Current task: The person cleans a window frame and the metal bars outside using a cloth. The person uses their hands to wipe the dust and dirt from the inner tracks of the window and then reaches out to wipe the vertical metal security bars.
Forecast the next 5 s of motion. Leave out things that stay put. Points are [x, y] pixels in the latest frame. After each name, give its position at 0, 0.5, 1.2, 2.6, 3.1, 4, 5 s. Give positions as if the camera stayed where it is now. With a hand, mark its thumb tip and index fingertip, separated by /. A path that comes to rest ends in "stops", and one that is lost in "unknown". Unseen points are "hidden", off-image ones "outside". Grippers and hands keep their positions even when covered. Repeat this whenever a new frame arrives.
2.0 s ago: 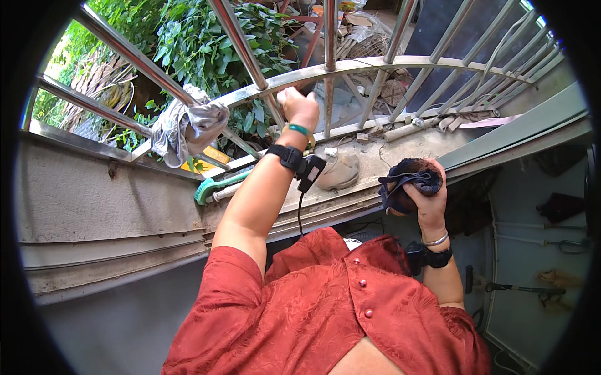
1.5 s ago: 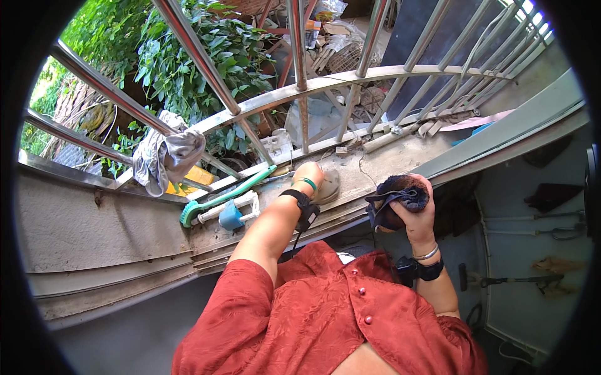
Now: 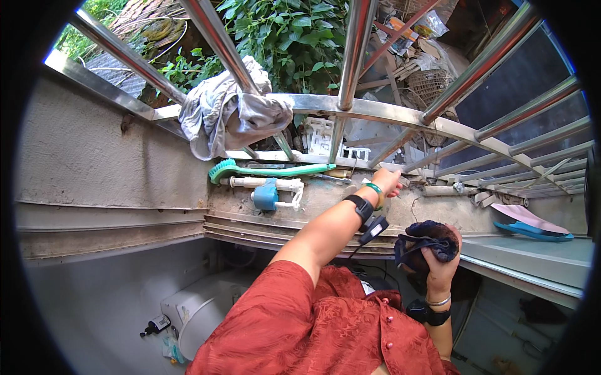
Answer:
dark patterned cloth: hidden [422, 240] [425, 234] [427, 233] [426, 236] [424, 227] [419, 233]
thin metal wire piece: hidden hidden hidden [455, 136] [456, 140] [458, 148] [465, 105]
left hand: [398, 172]/[397, 179] [356, 175]/[349, 174] [373, 144]/[362, 136] [466, 133]/[471, 150] [462, 102]/[436, 57] [451, 142]/[452, 137] [474, 115]/[471, 114]

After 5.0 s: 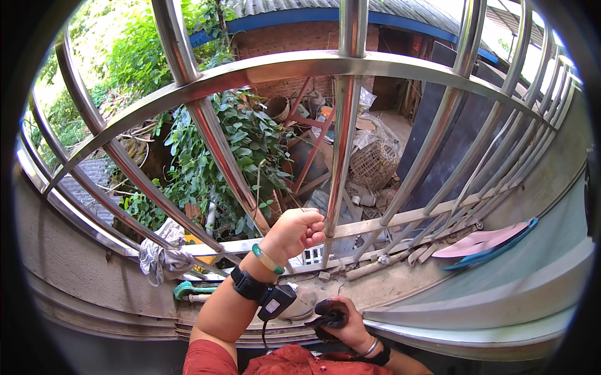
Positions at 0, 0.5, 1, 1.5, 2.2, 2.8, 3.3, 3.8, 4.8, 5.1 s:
dark patterned cloth: [330, 316] [326, 311] [321, 312] [327, 310] [326, 311] [322, 308] [291, 194] [277, 230] [278, 224] [238, 138]
thin metal wire piece: [311, 211] [302, 222] [293, 232] [301, 227] [299, 258] hidden hidden hidden hidden hidden
left hand: [323, 215]/[319, 215] [322, 228]/[312, 209] [310, 227]/[317, 234] [325, 219]/[318, 215] [319, 251]/[316, 250] [167, 198]/[146, 186] [180, 163]/[185, 186] [190, 161]/[196, 178] [186, 156]/[186, 178] [181, 159]/[183, 177]
right hand: [320, 326]/[332, 300] [317, 322]/[327, 295] [311, 324]/[320, 296] [316, 322]/[326, 295] [317, 322]/[327, 296] [314, 317]/[326, 290] [279, 186]/[323, 146] [273, 222]/[294, 205] [267, 212]/[284, 193] [221, 112]/[266, 88]

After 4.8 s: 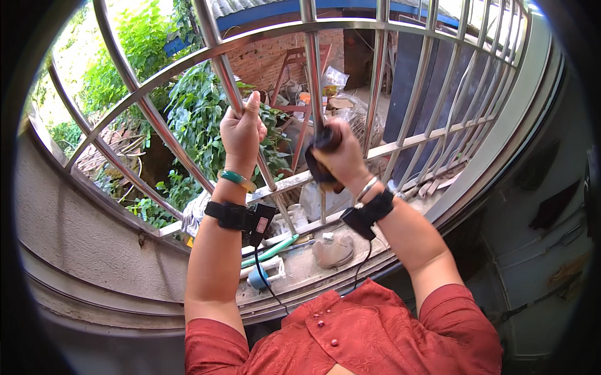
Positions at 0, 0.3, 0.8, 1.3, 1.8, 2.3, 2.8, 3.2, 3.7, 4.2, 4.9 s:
dark patterned cloth: [325, 150] [304, 73] [311, 159] [326, 169] [314, 166] [314, 163] [343, 195] [349, 215] [318, 195] [323, 227] [319, 197]
left hand: [252, 95]/[250, 115] [249, 97]/[247, 115] [234, 102]/[230, 127] [228, 103]/[225, 128] [234, 104]/[231, 129] [229, 106]/[227, 131] [243, 100]/[240, 121] [250, 94]/[247, 118] [247, 98]/[242, 123] [238, 102]/[234, 129] [230, 105]/[229, 128]
right hand: [314, 144]/[328, 122] [297, 53]/[318, 43] [305, 163]/[322, 141] [320, 176]/[335, 156] [308, 172]/[324, 144] [310, 175]/[308, 145] [338, 212]/[358, 183] [347, 206]/[352, 187] [311, 194]/[328, 176] [318, 228]/[319, 211] [321, 191]/[309, 174]

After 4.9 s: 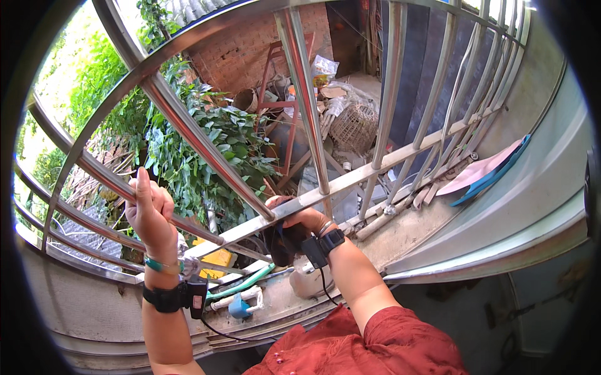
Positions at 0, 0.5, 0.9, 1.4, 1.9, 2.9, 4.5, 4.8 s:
dark patterned cloth: [283, 234] [295, 243] [290, 234] [273, 235] [283, 236] [289, 245] [231, 252] [233, 249]
left hand: [140, 171]/[145, 198] [142, 171]/[145, 200] [143, 163]/[147, 197] [137, 168]/[143, 201] [142, 172]/[147, 201] [143, 175]/[147, 203] [148, 163]/[150, 197] [151, 158]/[152, 194]
right hand: [284, 228]/[269, 207] [292, 227]/[289, 229] [288, 224]/[291, 215] [268, 247]/[287, 215] [288, 244]/[270, 225] [285, 257]/[293, 232] [221, 260]/[228, 238] [224, 259]/[238, 235]

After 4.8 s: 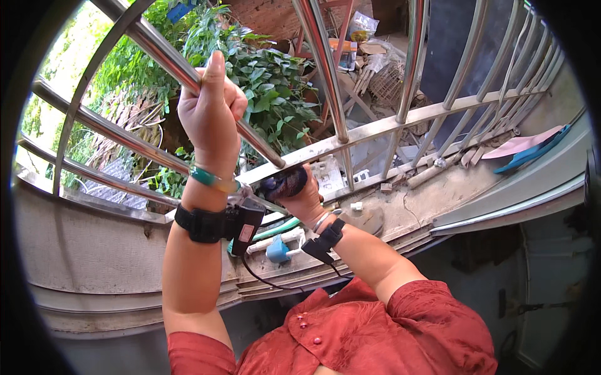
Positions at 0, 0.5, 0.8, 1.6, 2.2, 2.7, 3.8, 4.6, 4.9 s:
dark patterned cloth: [284, 183] [308, 202] [318, 207] [305, 178] [250, 181] [286, 205] [262, 191] [310, 146] [340, 180]
left hand: [219, 52]/[214, 94] [213, 59]/[212, 101] [216, 56]/[217, 92] [236, 46]/[232, 76] [181, 159]/[169, 160] [233, 185]/[225, 169] [225, 186]/[225, 171] [231, 190]/[227, 169] [228, 184]/[229, 170]
right hand: [271, 193]/[291, 167] [299, 207]/[306, 193] [314, 210]/[321, 195] [306, 193]/[296, 176] [256, 185]/[246, 169] [288, 210]/[277, 194] [264, 190]/[257, 170] [315, 144]/[322, 114] [333, 191]/[339, 170]

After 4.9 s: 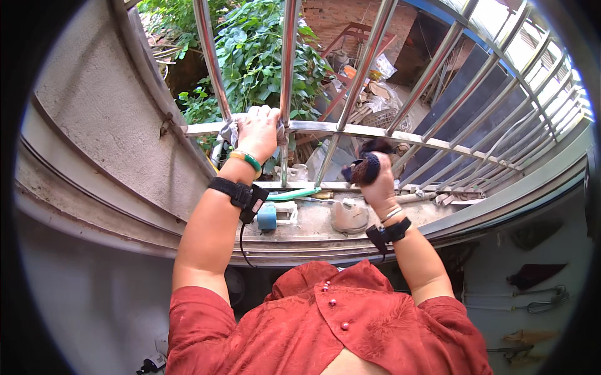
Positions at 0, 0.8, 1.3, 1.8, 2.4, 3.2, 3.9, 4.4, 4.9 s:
dark patterned cloth: [366, 165] [328, 157] [312, 189] [388, 169] [349, 194] [363, 162] [474, 63] [472, 97] [489, 76]
left hand: [270, 127]/[276, 116] [264, 134]/[268, 118] [261, 134]/[265, 118] [261, 133]/[266, 118] [259, 134]/[265, 116] [260, 130]/[264, 112] [258, 138]/[260, 117] [264, 133]/[263, 120] [265, 131]/[264, 120]
right hand: [356, 172]/[370, 156] [314, 160]/[318, 147] [311, 190]/[317, 176] [381, 169]/[387, 159] [346, 186]/[346, 183] [360, 164]/[367, 152] [470, 58]/[487, 59] [481, 84]/[467, 70] [502, 73]/[500, 65]

